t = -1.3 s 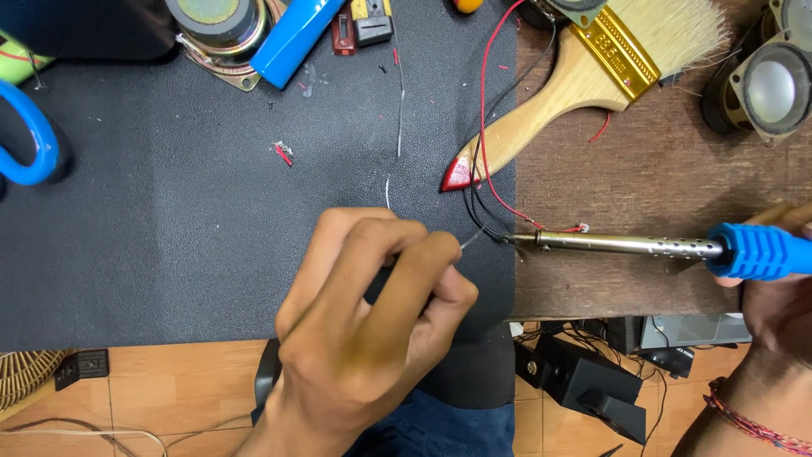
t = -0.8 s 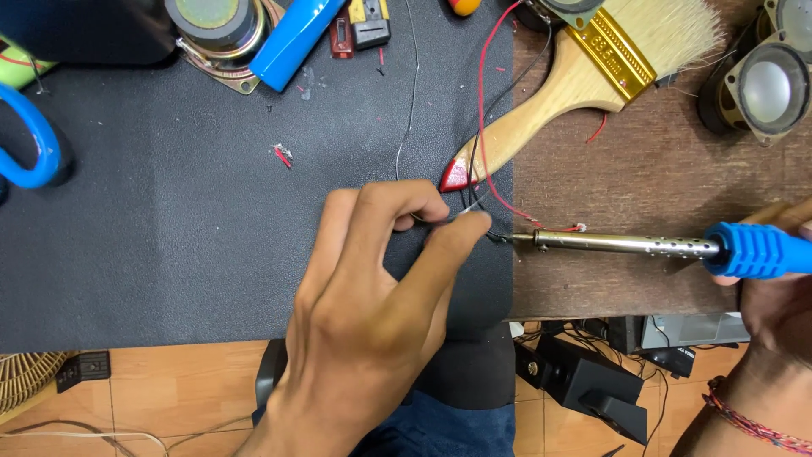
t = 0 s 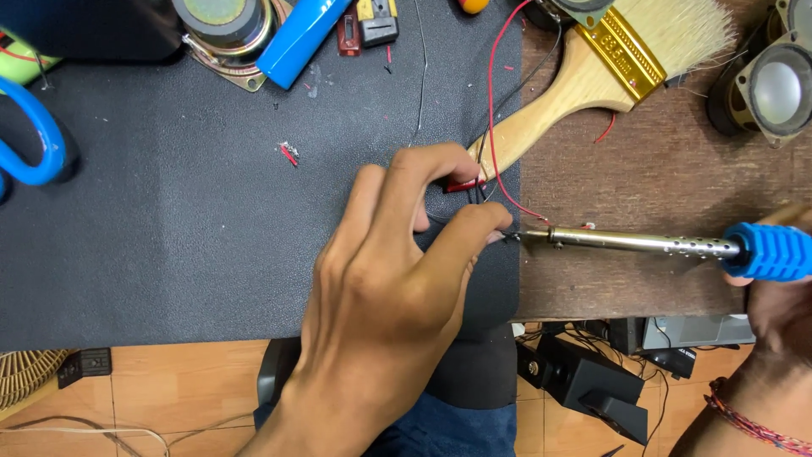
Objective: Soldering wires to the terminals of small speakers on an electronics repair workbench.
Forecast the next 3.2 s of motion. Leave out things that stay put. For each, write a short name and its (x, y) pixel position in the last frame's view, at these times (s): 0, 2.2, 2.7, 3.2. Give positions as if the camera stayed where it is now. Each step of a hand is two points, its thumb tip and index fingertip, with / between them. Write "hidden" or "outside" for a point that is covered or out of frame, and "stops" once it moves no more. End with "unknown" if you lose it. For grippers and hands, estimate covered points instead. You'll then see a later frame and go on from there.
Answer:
blue-handled soldering iron: (728, 249) (761, 247) stops
thin silver solder wire: (420, 127) (428, 112) stops
red and black speaker wires: (491, 163) (505, 152) stops
left hand: (464, 221)/(494, 228) (491, 203)/(512, 215) (485, 202)/(510, 219) (481, 206)/(509, 217)

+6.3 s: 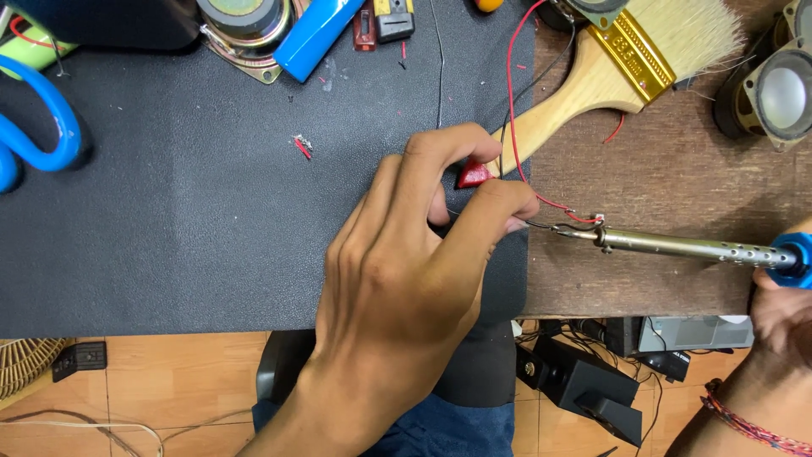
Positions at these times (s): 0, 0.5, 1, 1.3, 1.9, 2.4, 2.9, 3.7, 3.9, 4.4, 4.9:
blue-handled soldering iron: hidden (768, 248) outside (795, 173) (782, 169) (786, 173) (791, 158) (799, 146) (811, 153) outside (760, 171)
thin silver solder wire: (440, 117) (441, 117) (455, 120) (465, 135) (458, 165) (435, 166) (390, 219) (382, 192) (432, 249) (460, 247) (458, 252)
red and black speaker wires: (515, 155) (515, 158) (500, 132) (499, 154) (499, 139) (492, 129) stops
left hand: (504, 211)/(523, 217) (491, 201)/(516, 220) (508, 239)/(552, 231) (489, 223)/(511, 216) (487, 248)/(486, 232) (460, 236)/(457, 236) (385, 236)/(386, 237) (391, 198)/(430, 192) (390, 214)/(434, 215) (425, 234)/(460, 244) (423, 236)/(453, 246)

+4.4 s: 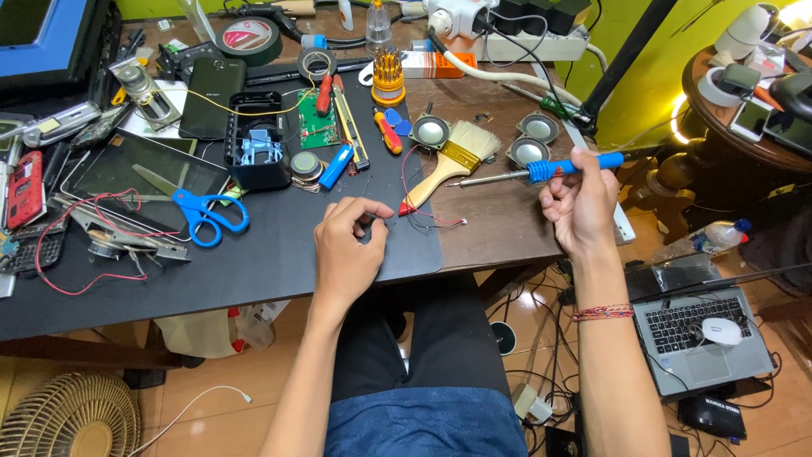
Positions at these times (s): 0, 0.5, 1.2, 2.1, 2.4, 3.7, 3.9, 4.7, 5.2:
blue-handled soldering iron: (535, 171) (538, 187) (538, 202) (553, 201) stops
thin silver solder wire: (392, 223) (391, 225) (390, 225) (367, 192) (364, 190) (365, 181) hidden hidden hidden
red and black speaker wires: (406, 192) (406, 192) (406, 192) (406, 192) (406, 192) (406, 192) (406, 192) (422, 213) (416, 208)
left hand: (378, 223)/(390, 220) (378, 223)/(387, 220) (376, 224)/(390, 221) (376, 223)/(387, 220) (374, 223)/(387, 221) (383, 217)/(401, 204) (393, 216)/(414, 199) (403, 207)/(409, 199) (393, 200)/(400, 187)
right hand: (575, 146)/(565, 166) (588, 162)/(570, 189) (566, 181)/(596, 211) (495, 193)/(496, 204) (496, 192)/(496, 205) (455, 217)/(454, 215) (447, 217)/(443, 207) (433, 206)/(431, 210) (418, 210)/(420, 210)

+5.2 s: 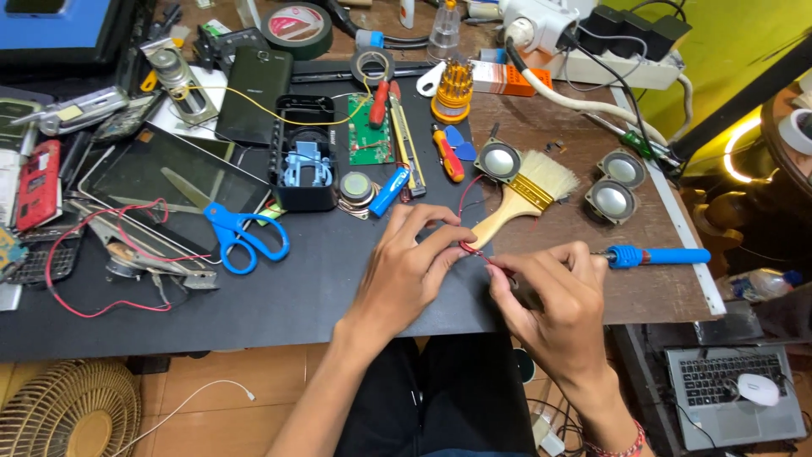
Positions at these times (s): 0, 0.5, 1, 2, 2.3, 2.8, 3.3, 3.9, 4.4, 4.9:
red and black speaker wires: (477, 251) (480, 251) (472, 248) (427, 240) (408, 236) (403, 223) stops
left hand: (460, 248)/(470, 235) (459, 259)/(461, 240) (449, 251)/(450, 240) (435, 297)/(408, 281) (394, 271)/(388, 261) (365, 249)/(371, 242) (368, 254)/(374, 248) stops
right hand: (492, 266)/(494, 266) (492, 278)/(495, 268) (476, 272)/(479, 267) (434, 269)/(415, 261) (420, 273)/(400, 249) (393, 255)/(377, 245) (395, 251)/(378, 250) (420, 243)/(408, 228) (420, 238)/(410, 227) (416, 246)/(407, 237)

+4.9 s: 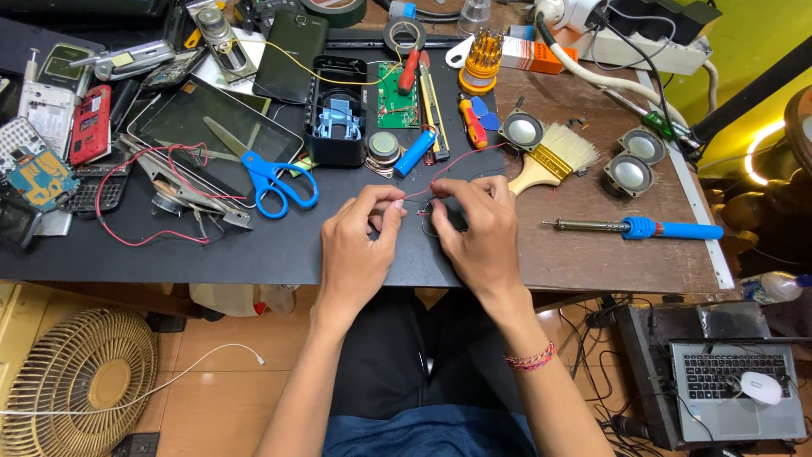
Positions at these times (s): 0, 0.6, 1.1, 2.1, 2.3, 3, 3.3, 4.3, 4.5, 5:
red and black speaker wires: (428, 189) (422, 181) (412, 165) (418, 155) (418, 156) (426, 169) (424, 172) stops
left hand: (397, 201)/(403, 202) (397, 203)/(397, 200) (392, 187)/(391, 179) (382, 172)/(387, 172) (379, 172)/(384, 172) (384, 181)/(389, 177) stops
right hand: (439, 203)/(433, 191) (435, 195)/(425, 184) (423, 175)/(413, 159) (426, 184)/(431, 151) (429, 183)/(437, 148) (428, 186)/(433, 151) (427, 186)/(434, 153) (431, 189)/(431, 178) (430, 187)/(430, 176) (427, 187)/(424, 179)

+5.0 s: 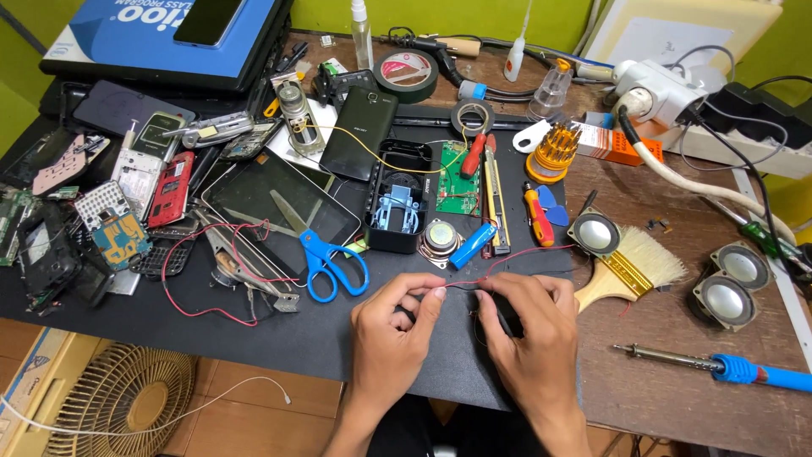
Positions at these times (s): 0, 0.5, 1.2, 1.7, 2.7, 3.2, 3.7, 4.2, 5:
left hand: (439, 292)/(445, 286) (437, 292)/(442, 287) (435, 292)/(440, 289) (437, 292)/(442, 287) (474, 289)/(478, 282) stops
right hand: (482, 294)/(480, 286) (483, 297)/(481, 286) (483, 300)/(490, 279) (486, 280)/(479, 265) (490, 289)/(489, 278) (489, 289)/(486, 279) (488, 289)/(487, 282) stops

